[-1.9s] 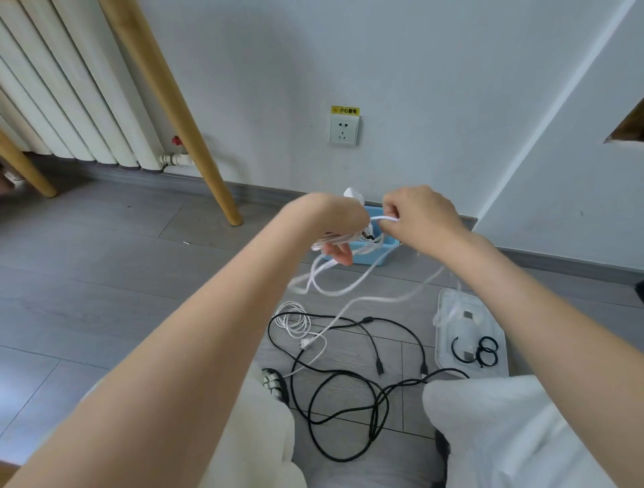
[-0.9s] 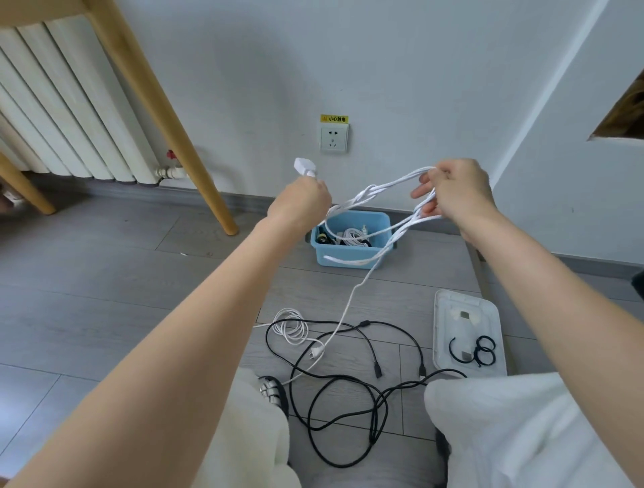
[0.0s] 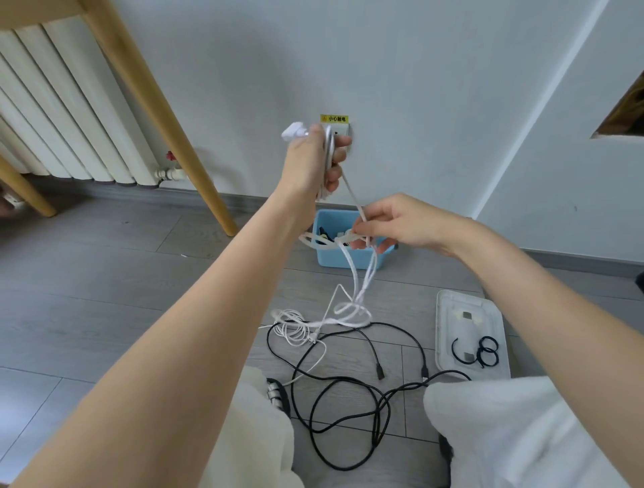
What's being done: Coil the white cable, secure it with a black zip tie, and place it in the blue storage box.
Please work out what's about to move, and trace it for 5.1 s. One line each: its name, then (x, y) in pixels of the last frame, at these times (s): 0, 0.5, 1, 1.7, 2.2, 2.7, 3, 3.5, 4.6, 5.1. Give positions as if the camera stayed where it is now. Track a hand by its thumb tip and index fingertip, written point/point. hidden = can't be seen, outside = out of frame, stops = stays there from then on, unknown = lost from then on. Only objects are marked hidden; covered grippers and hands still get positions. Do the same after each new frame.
white power cable: (331, 166) (344, 186) (359, 210) (328, 209) (333, 180) (351, 190) (339, 240) (317, 244) (280, 212) (327, 185)
left hand: (318, 130)/(350, 144) (343, 153)/(363, 182) (308, 203)/(311, 199) (285, 150)/(306, 161) (321, 137)/(347, 161) (348, 145)/(356, 161) (368, 196)/(381, 227) (333, 216)/(332, 237) (285, 182)/(285, 184) (328, 149)/(329, 150)
right hand: (352, 229)/(352, 242) (360, 213)/(357, 233) (414, 145)/(422, 156) (371, 273)/(380, 269) (346, 203)/(343, 223) (330, 221)/(374, 258) (371, 240)/(387, 241) (359, 210)/(360, 213) (414, 197)/(407, 199) (338, 225)/(330, 207)

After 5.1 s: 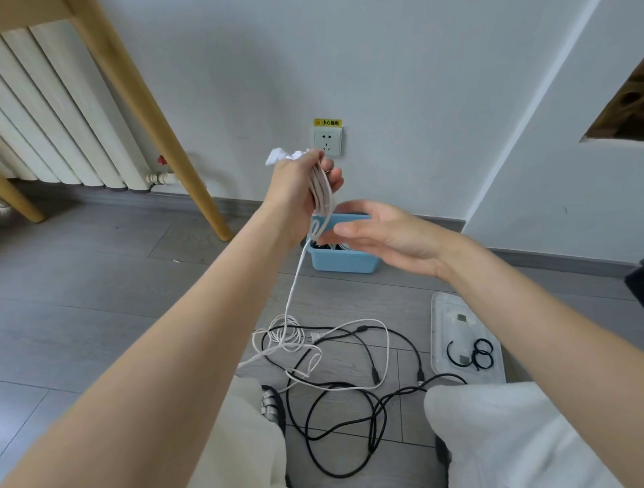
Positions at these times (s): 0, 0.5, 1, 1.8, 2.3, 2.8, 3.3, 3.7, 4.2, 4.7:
white power cable: (321, 191) (309, 192) (349, 254) (329, 230) (331, 224) (330, 268) (323, 204) (286, 187) (251, 201) (320, 197)
left hand: (321, 154)/(322, 157) (295, 157)/(294, 159) (369, 217)/(375, 232) (321, 165)/(360, 207) (320, 136)/(385, 213) (362, 202)/(371, 263) (339, 169)/(342, 177) (312, 198)/(317, 208) (278, 216)/(283, 224) (327, 143)/(345, 151)
right hand: (332, 232)/(324, 213) (357, 200)/(361, 221) (359, 248)/(397, 248) (346, 204)/(325, 211) (324, 268)/(378, 281) (379, 210)/(394, 218) (357, 201)/(343, 220) (402, 154)/(405, 183) (435, 148)/(428, 163) (325, 228)/(329, 242)

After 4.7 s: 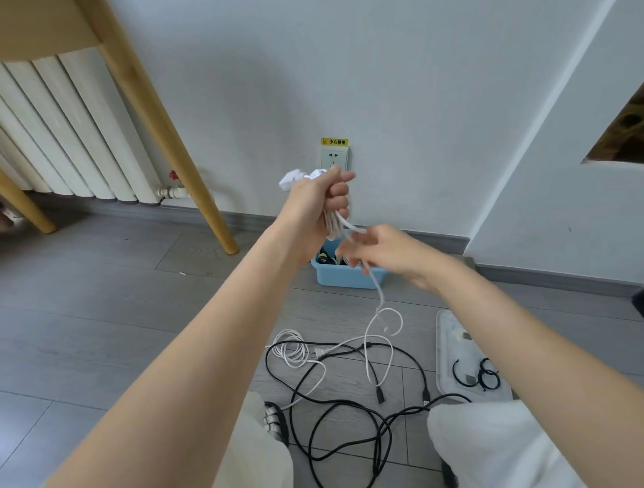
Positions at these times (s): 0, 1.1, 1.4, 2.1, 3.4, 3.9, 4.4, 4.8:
white power cable: (331, 216) (298, 274) (300, 215) (350, 237) (355, 283) (303, 215) (344, 229) (340, 269)
left hand: (339, 166)/(356, 174) (324, 237)/(318, 262) (270, 180)/(299, 202) (370, 156)/(410, 230) (386, 217)/(395, 287) (267, 166)/(300, 198) (381, 172)/(417, 232) (359, 206)/(375, 258)
right hand: (335, 246)/(339, 260) (451, 181)/(443, 175) (402, 236)/(397, 244) (377, 279)/(413, 311) (374, 255)/(415, 251) (360, 232)/(372, 265) (349, 284)/(393, 283) (380, 221)/(399, 240)

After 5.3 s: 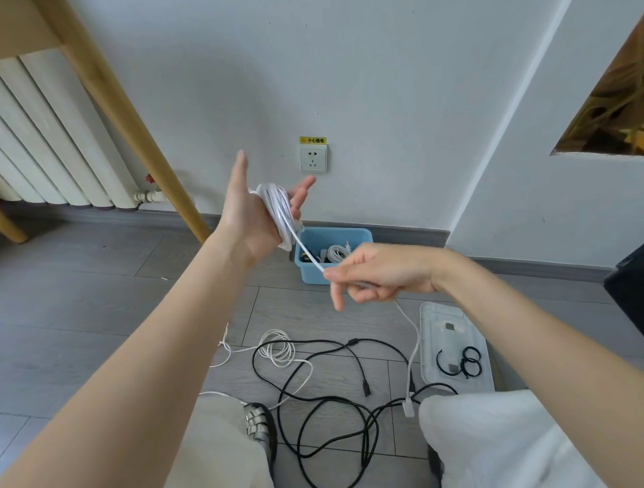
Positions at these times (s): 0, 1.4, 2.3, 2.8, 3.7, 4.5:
white power cable: (279, 211) (325, 261) (305, 250) (332, 283) (450, 252) (413, 236)
left hand: (251, 152)/(296, 186) (363, 261)/(387, 274) (324, 230)/(320, 231) (361, 306)/(347, 298) (458, 240)/(455, 246) (422, 214)/(416, 217)
right hand: (321, 272)/(335, 309) (358, 271)/(388, 274) (332, 221)/(327, 232) (358, 292)/(320, 253) (452, 240)/(442, 242) (425, 218)/(431, 215)

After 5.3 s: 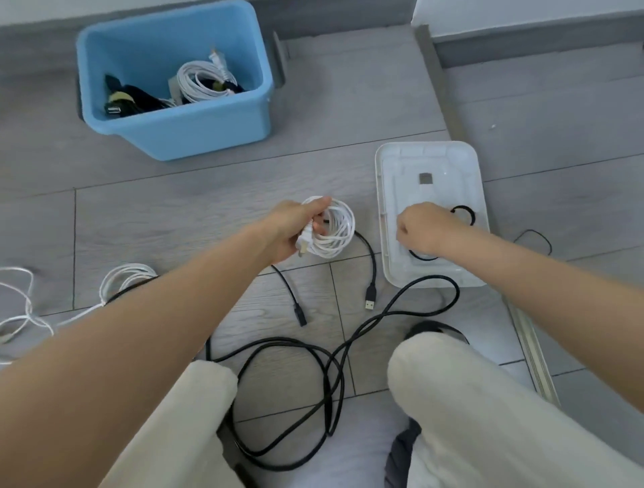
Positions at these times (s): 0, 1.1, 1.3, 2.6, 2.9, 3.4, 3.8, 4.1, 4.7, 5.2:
white power cable: (327, 227) (332, 250) (334, 253) (313, 255) (308, 255) (314, 244) (317, 244) (317, 242) (321, 235) (322, 228)
black cable tie: (415, 254) (330, 236) (339, 229) (328, 230) (319, 218) (320, 207) (324, 208) (323, 208) (325, 205) (327, 198)
left hand: (330, 200)/(328, 214) (340, 220)/(344, 230) (340, 224)/(340, 236) (326, 230)/(324, 232) (311, 227)/(314, 227) (316, 214)/(320, 215) (318, 214)/(317, 215) (318, 213)/(316, 212) (319, 208)/(317, 209) (326, 208)/(316, 197)
right hand: (403, 229)/(414, 241) (337, 235)/(338, 229) (332, 241)/(340, 220) (320, 243)/(329, 227) (317, 228)/(319, 219) (318, 209)/(323, 201) (321, 207)/(330, 202) (319, 207)/(330, 201) (320, 201)/(329, 196) (318, 196)/(325, 186)

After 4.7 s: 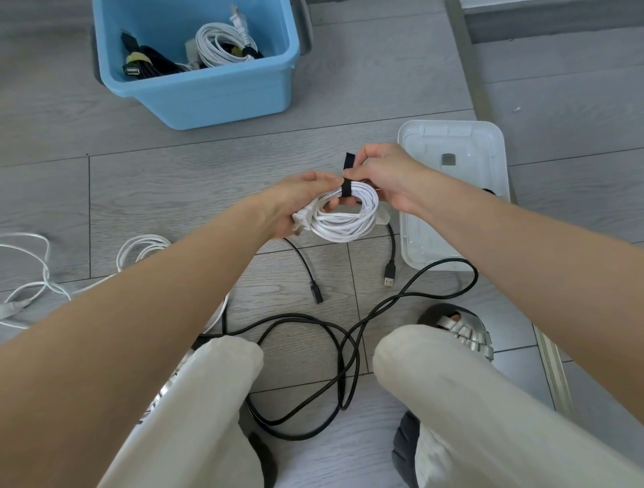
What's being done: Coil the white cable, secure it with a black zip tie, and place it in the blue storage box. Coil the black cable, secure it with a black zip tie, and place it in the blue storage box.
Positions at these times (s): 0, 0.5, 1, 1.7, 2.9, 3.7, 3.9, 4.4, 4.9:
white power cable: (340, 212) (341, 205) (341, 205) (339, 193) (267, 157) (212, 47) stops
black cable tie: (347, 181) (350, 174) (355, 185) (351, 171) (262, 124) (228, 38) stops
black USB cable: (333, 334) (333, 334) (333, 334) (333, 334) (333, 334) (333, 334) (333, 334) (322, 317) (217, 330)
left hand: (343, 183)/(340, 184) (351, 183)/(340, 171) (356, 191)/(348, 173) (348, 176)/(333, 165) (265, 135)/(261, 153) (161, 86)/(170, 85) (196, 134)/(206, 135) (265, 200)/(270, 204) unknown
right hand: (343, 176)/(354, 170) (342, 171)/(350, 160) (338, 176)/(342, 175) (336, 155)/(335, 158) (281, 172)/(263, 134) (236, 22)/(231, 21) (243, 53)/(229, 69) (315, 186)/(306, 181) unknown

